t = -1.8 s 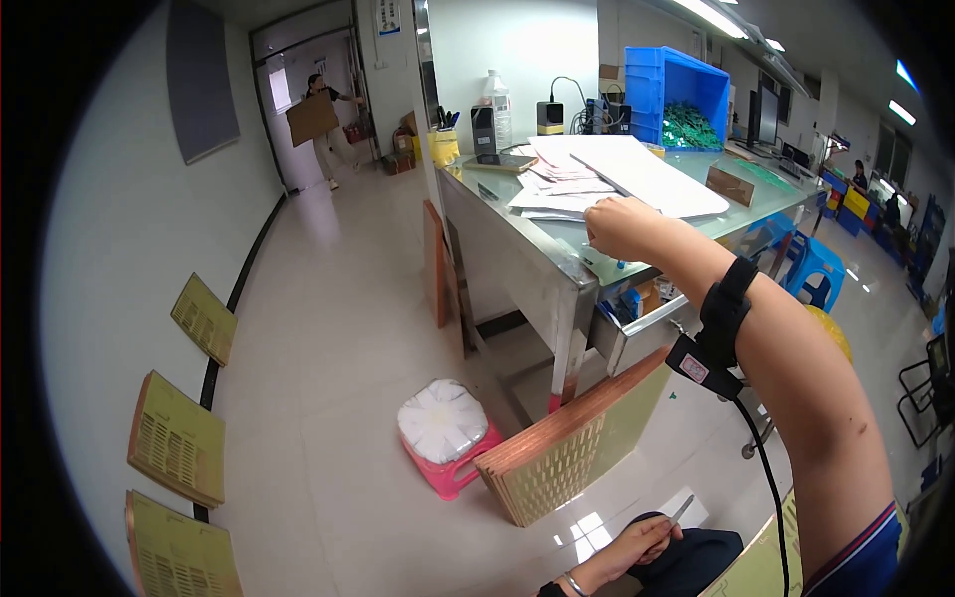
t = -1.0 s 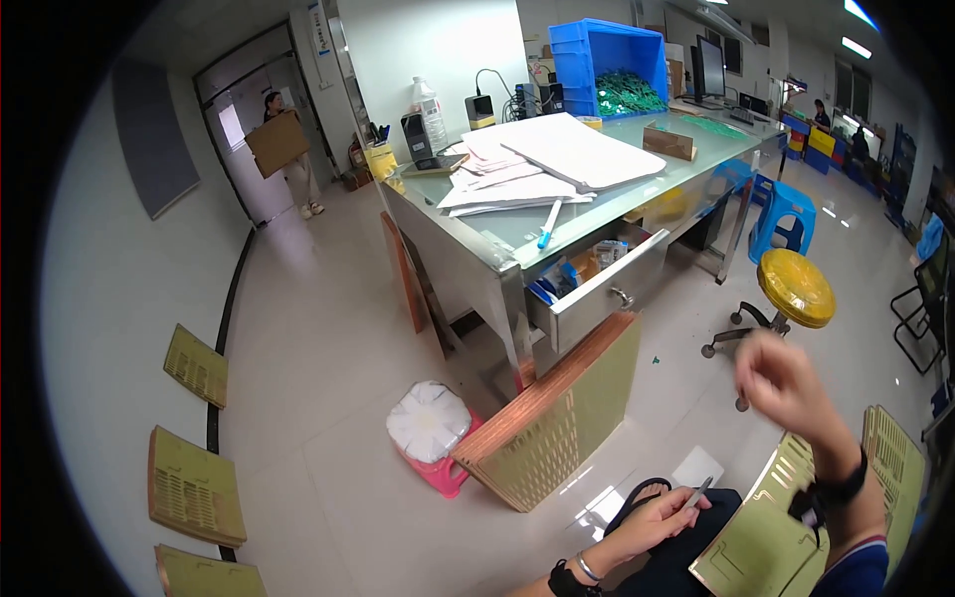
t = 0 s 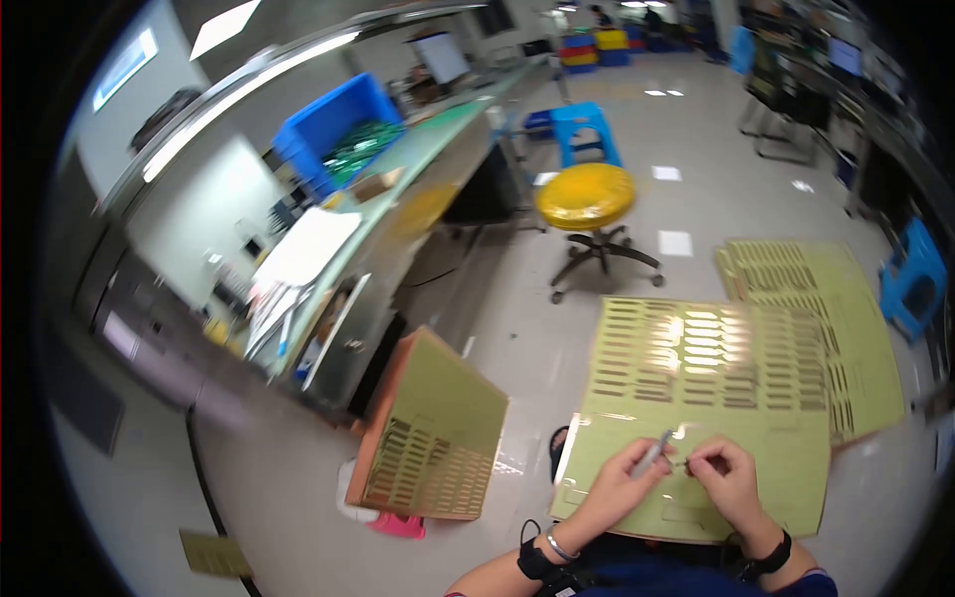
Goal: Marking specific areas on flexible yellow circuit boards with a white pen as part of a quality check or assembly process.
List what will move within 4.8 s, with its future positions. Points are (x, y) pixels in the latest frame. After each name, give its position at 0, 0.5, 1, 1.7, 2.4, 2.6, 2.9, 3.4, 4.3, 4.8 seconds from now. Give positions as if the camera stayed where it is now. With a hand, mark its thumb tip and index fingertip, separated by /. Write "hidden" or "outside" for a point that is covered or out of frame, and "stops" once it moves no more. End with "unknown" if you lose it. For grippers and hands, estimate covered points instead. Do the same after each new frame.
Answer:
white pen-shaped craft knife: (651, 455) (682, 453) (687, 460) (687, 463) (689, 462) (687, 467) (685, 469) (696, 473) (706, 490) (706, 448)
small metal blade: (682, 464) (713, 446) (710, 449) (705, 452) (709, 451) (708, 456) (707, 459) (708, 463) (725, 468) (718, 432)
left hand: (666, 458)/(671, 454) (681, 458)/(685, 450) (682, 466)/(688, 459) (685, 464)/(693, 466) (687, 463)/(693, 468) (681, 467)/(687, 469) (680, 472)/(685, 473) (690, 475)/(694, 490) (697, 491)/(689, 519) (699, 458)/(698, 476)
right hand: (693, 458)/(694, 456) (726, 448)/(724, 443) (722, 447)/(721, 444) (724, 450)/(717, 446) (725, 448)/(718, 446) (720, 453)/(713, 451) (713, 462)/(707, 455) (708, 469)/(702, 457) (716, 488)/(688, 488) (705, 442)/(685, 455)

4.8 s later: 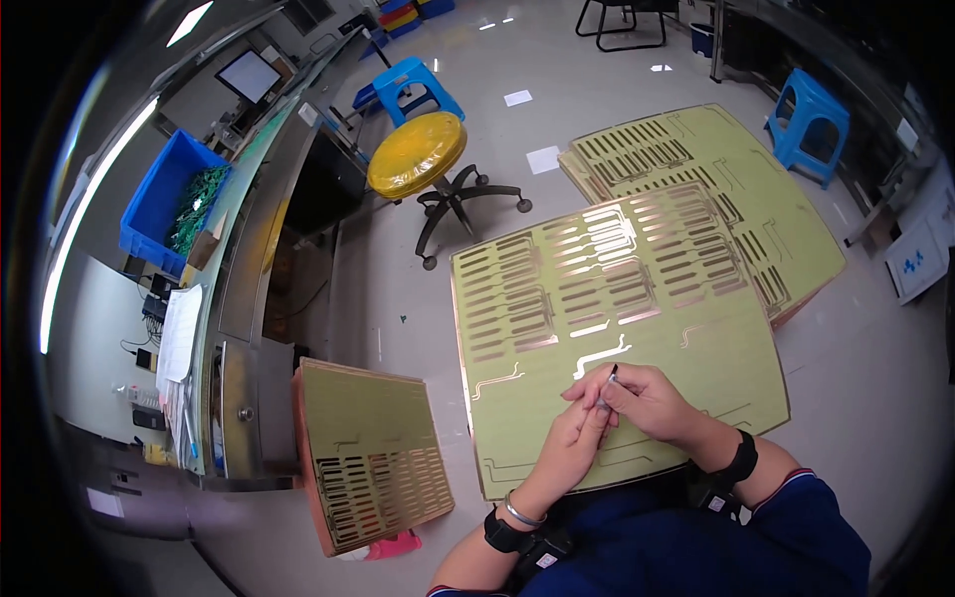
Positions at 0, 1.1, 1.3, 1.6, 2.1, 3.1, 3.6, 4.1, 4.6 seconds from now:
white pen-shaped craft knife: (607, 391) (583, 437) (605, 446) (662, 422) (836, 377) (763, 386) stops
small metal blade: (615, 369) (578, 381) (601, 377) hidden hidden (743, 339) stops
left hand: (603, 404)/(613, 420) (564, 410)/(582, 447) (582, 424)/(611, 450) (491, 427)/(499, 416) (461, 434)/(475, 434) (457, 420)/(471, 422) stops
right hand: (598, 389)/(583, 408) (600, 421)/(581, 391) (609, 430)/(598, 408) (659, 392)/(656, 364) (819, 352)/(819, 338) (751, 370)/(758, 355) stops

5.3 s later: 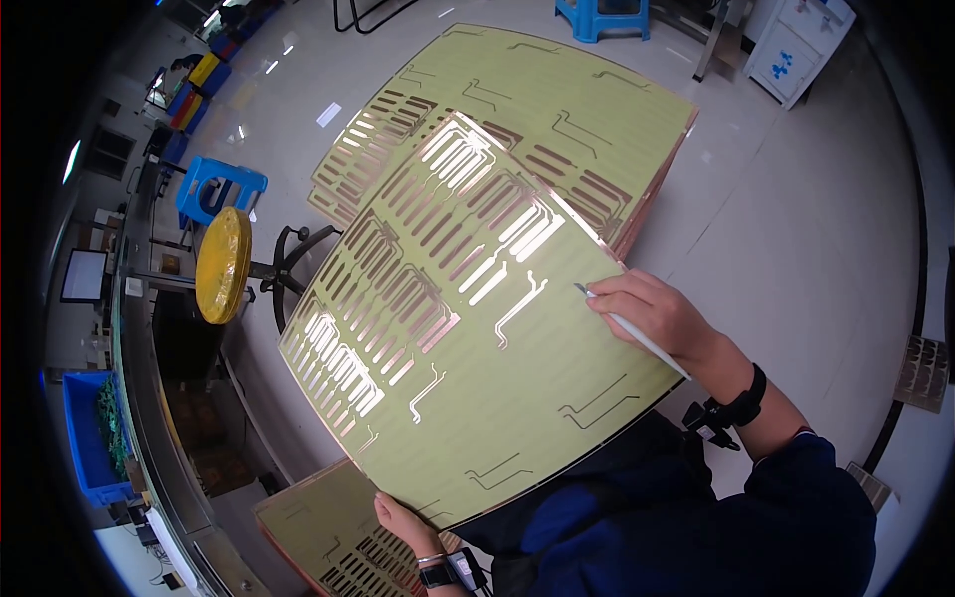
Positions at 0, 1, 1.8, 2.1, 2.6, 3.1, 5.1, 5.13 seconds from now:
yellow circuit board with copper traces: (467, 325) (451, 331) (466, 328) (463, 338) (458, 337) (454, 357) stops
white pen-shaped craft knife: (636, 331) (590, 334) (578, 353) (525, 363) (516, 333) (453, 462) (575, 498) (574, 499)
small metal blade: (580, 287) (531, 296) hidden hidden hidden hidden (518, 493) (517, 493)
left hand: (378, 492)/(393, 487) (384, 493)/(400, 489) (384, 493)/(400, 490) (386, 491)/(403, 490) (385, 495)/(405, 485) (385, 507)/(410, 478) (399, 496)/(414, 486) (399, 496)/(414, 485)
right hand: (612, 315)/(601, 304) (565, 317)/(559, 306) (547, 345)/(529, 330) (529, 353)/(501, 331) (501, 330)/(480, 305) (438, 472)/(415, 464) (556, 493)/(532, 501) (555, 494)/(532, 502)

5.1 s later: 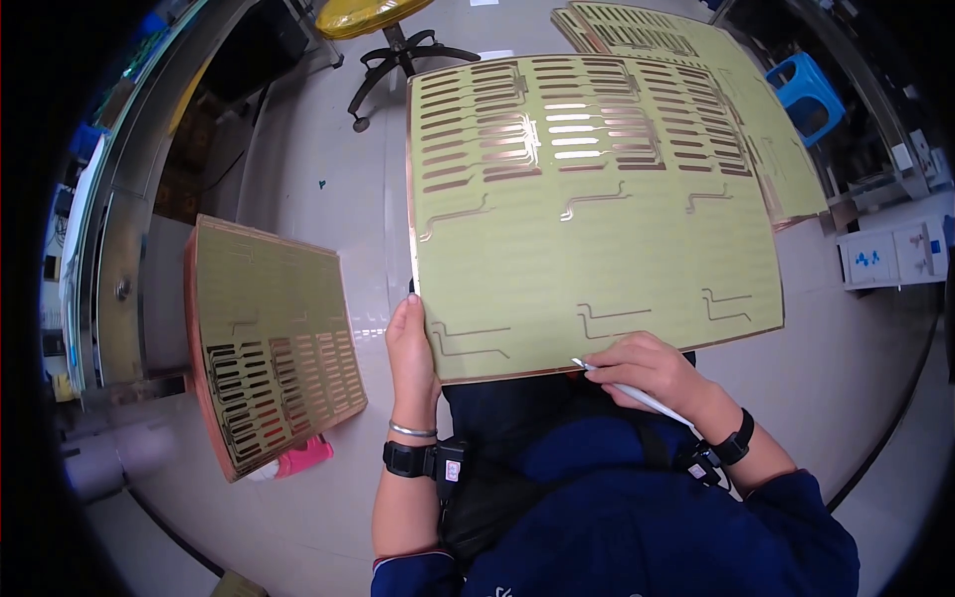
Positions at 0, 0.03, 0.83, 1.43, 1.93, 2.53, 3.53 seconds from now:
yellow circuit board with copper traces: (592, 209) (591, 208) (593, 205) (589, 195) (637, 176) (616, 168) (633, 161)
white pen-shaped craft knife: (637, 394) (635, 394) (669, 430) (787, 338) (787, 303) (797, 284) (802, 266)
small metal blade: (576, 361) (574, 361) (614, 390) hidden hidden hidden hidden
left hand: (410, 297)/(434, 297) (410, 298)/(433, 297) (395, 291)/(418, 295) (395, 284)/(419, 283) (376, 208)/(408, 227) (472, 248)/(475, 266) (490, 263)/(497, 284)
right hand: (609, 383)/(596, 374) (608, 384)/(596, 375) (631, 420)/(633, 407) (785, 302)/(782, 286) (776, 277)/(775, 262) (791, 262)/(792, 248) (800, 248)/(802, 234)

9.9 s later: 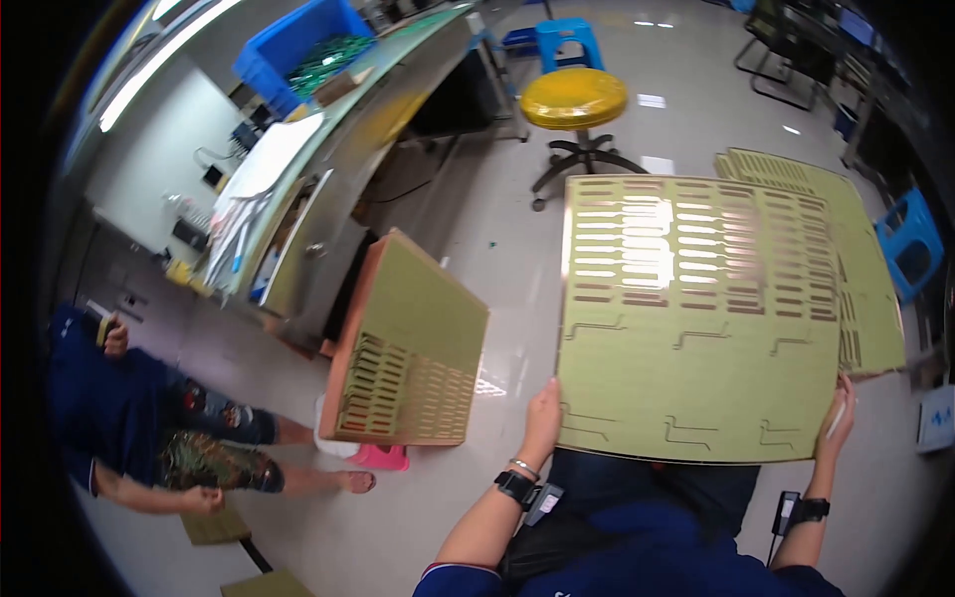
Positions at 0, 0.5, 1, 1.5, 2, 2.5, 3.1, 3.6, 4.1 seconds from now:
white pen-shaped craft knife: (837, 413) (839, 416) (825, 404) (626, 510) (720, 403) (713, 406) (712, 403) hidden hidden
right hand: (842, 391)/(843, 378) (843, 393)/(845, 380) (821, 383)/(830, 360) (610, 506)/(593, 498) (705, 391)/(701, 376) stops

